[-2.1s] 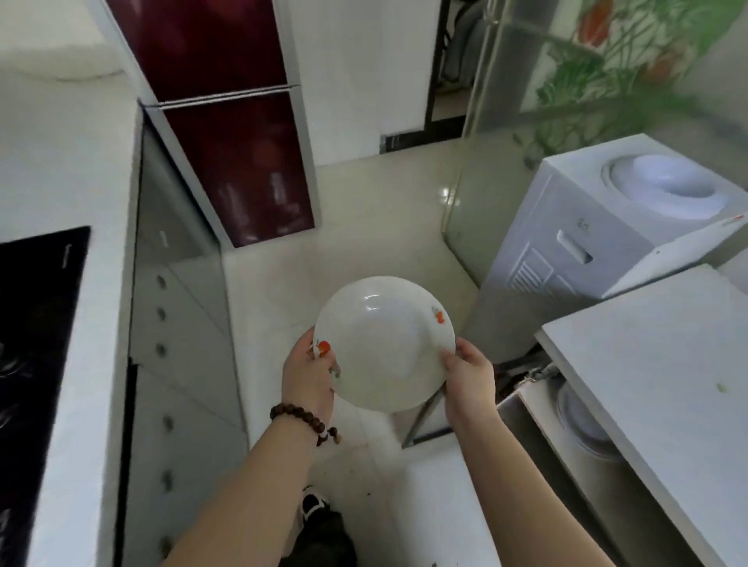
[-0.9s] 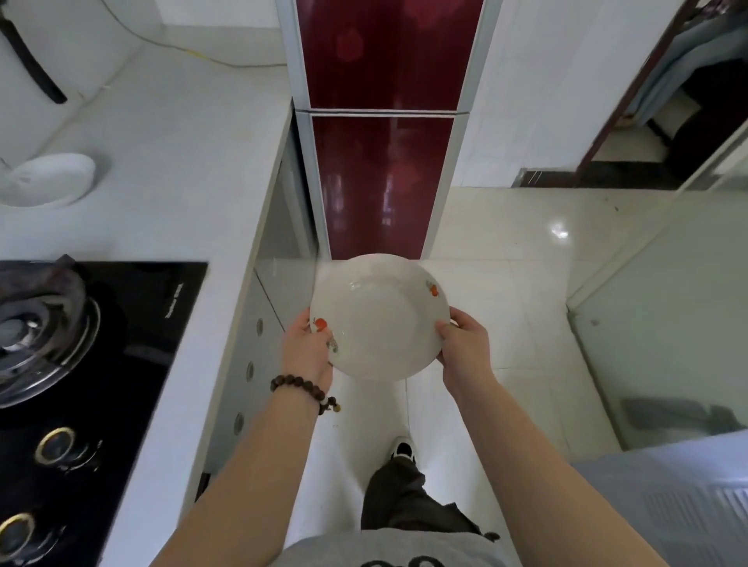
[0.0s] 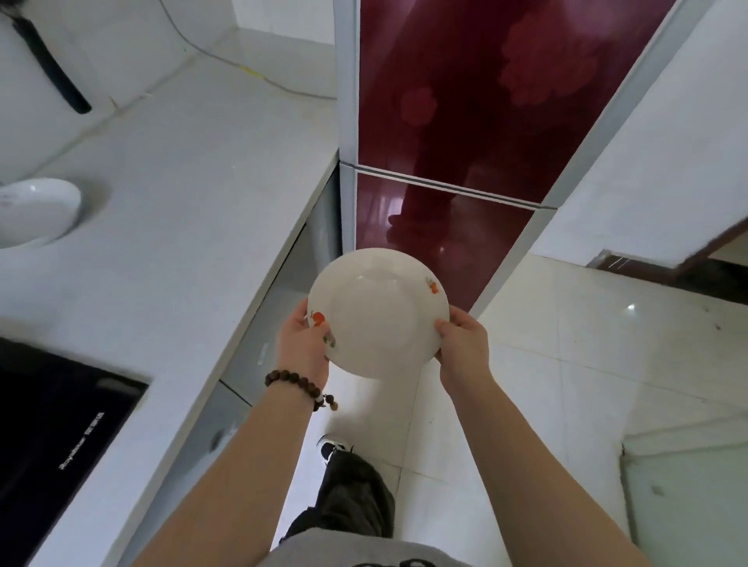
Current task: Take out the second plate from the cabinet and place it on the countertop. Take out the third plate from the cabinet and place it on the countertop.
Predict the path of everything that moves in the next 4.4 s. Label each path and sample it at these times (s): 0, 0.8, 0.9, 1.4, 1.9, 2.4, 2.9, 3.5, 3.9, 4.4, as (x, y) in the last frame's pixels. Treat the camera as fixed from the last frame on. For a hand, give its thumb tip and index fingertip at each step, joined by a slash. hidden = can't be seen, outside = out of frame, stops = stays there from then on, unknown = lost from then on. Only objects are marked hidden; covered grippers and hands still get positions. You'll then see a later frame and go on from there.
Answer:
white plate with orange flower print: (378, 312) (174, 217) (154, 222) (128, 234) (129, 233) (120, 240) (120, 240) (120, 240) hidden hidden
left hand: (326, 323)/(332, 297) (130, 247)/(118, 231) (110, 254)/(94, 238) (101, 267)/(82, 264) (108, 270)/(86, 255) (68, 272)/(55, 282) outside outside outside outside
right hand: (437, 332)/(423, 311) (226, 200)/(208, 186) (204, 203)/(187, 196) (167, 207)/(144, 203) (168, 210)/(152, 205) (144, 188)/(142, 186) (29, 260)/(12, 268) (10, 564)/outside outside outside

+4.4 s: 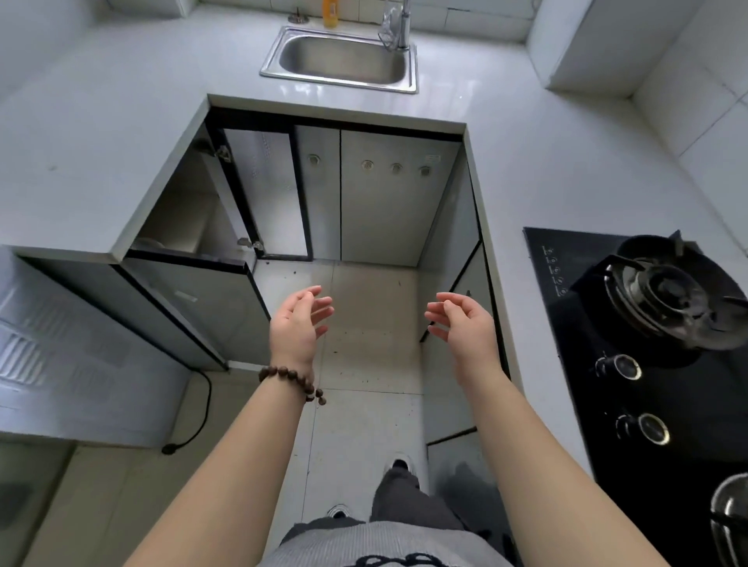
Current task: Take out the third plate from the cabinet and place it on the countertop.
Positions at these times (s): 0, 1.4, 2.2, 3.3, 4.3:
white plate with blue and pink flowers: hidden (194, 143) hidden hidden (143, 248)
left hand: (304, 295)/(322, 290) (267, 128)/(274, 126) (158, 133)/(158, 126) (183, 216)/(177, 208) (143, 279)/(134, 287)
right hand: (451, 308)/(436, 300) (352, 119)/(342, 117) (212, 97)/(200, 98) (196, 183)/(191, 188) (156, 237)/(147, 235)

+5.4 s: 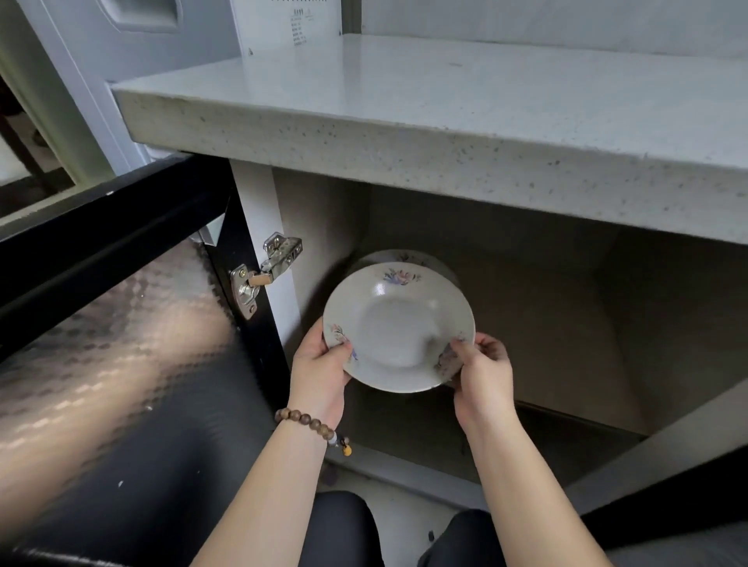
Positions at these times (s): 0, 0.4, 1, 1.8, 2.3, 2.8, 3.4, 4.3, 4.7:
white plate with blue and pink flowers: (399, 326) (413, 370) (496, 482) hidden hidden hidden hidden hidden hidden
left hand: (350, 346)/(351, 313) (341, 391)/(346, 349) (274, 559)/(289, 445) unknown
right hand: (450, 339)/(461, 332) (478, 400)/(477, 380) (680, 539)/(638, 493) unknown

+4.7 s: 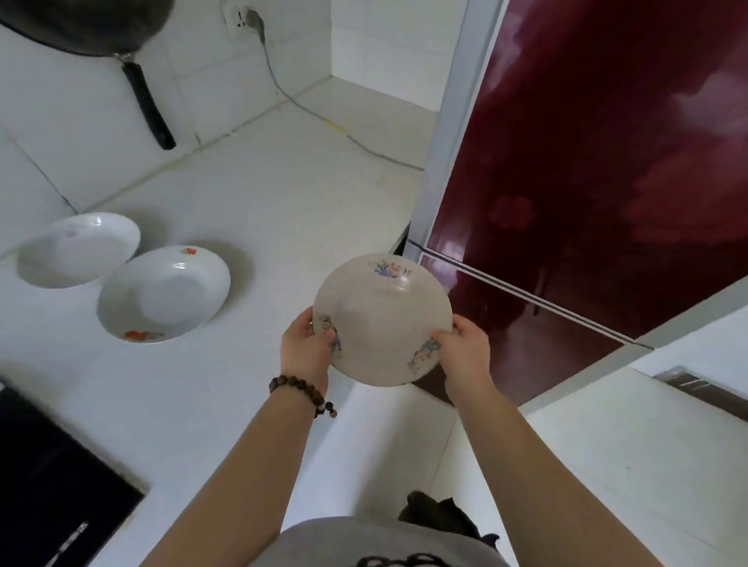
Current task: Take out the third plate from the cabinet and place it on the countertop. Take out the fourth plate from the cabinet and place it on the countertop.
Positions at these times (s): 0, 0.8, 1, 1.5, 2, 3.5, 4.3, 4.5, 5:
white plate with blue and pink flowers: (382, 319) (254, 256) (247, 253) (225, 231) (209, 216) (189, 210) (189, 210) hidden hidden
left hand: (333, 344)/(342, 311) (229, 260)/(219, 233) (224, 245)/(212, 225) (203, 223)/(192, 196) (178, 207)/(168, 185) (150, 213)/(162, 211) outside outside outside
right hand: (432, 335)/(429, 318) (299, 219)/(299, 217) (288, 208)/(285, 209) (261, 184)/(260, 187) (235, 172)/(229, 170) (244, 156)/(231, 172) (37, 406)/(56, 439) outside outside

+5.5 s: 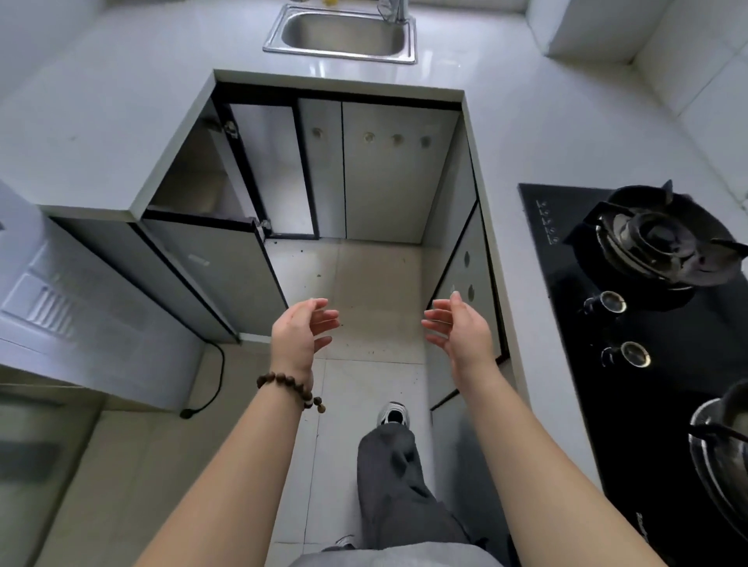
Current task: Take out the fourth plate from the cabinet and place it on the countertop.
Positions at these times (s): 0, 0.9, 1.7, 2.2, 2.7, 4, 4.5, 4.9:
left hand: (312, 303)/(329, 305) (315, 135)/(327, 140) (213, 80)/(226, 83) (149, 95)/(158, 94) (153, 122)/(155, 120) (179, 239)/(178, 234) (157, 252)/(147, 255) (158, 253)/(143, 253)
right hand: (453, 296)/(432, 308) (419, 133)/(407, 143) (286, 54)/(280, 67) (189, 53)/(190, 65) (164, 79)/(166, 88) (195, 205)/(192, 211) (164, 216)/(157, 218) (162, 216)/(152, 215)

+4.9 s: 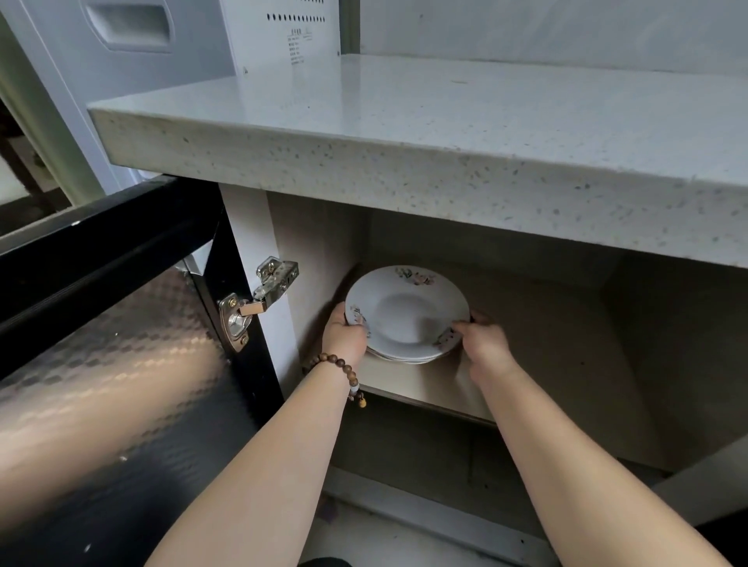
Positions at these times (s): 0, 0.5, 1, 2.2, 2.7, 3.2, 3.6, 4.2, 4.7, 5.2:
white plate with pink roses and dark leaves: (407, 311) (402, 328) (420, 409) hidden hidden hidden hidden hidden hidden hidden
left hand: (359, 326)/(361, 304) (349, 344)/(353, 309) (316, 404)/(325, 372) unknown
right hand: (451, 324)/(458, 311) (463, 330)/(474, 329) (516, 437)/(516, 421) unknown

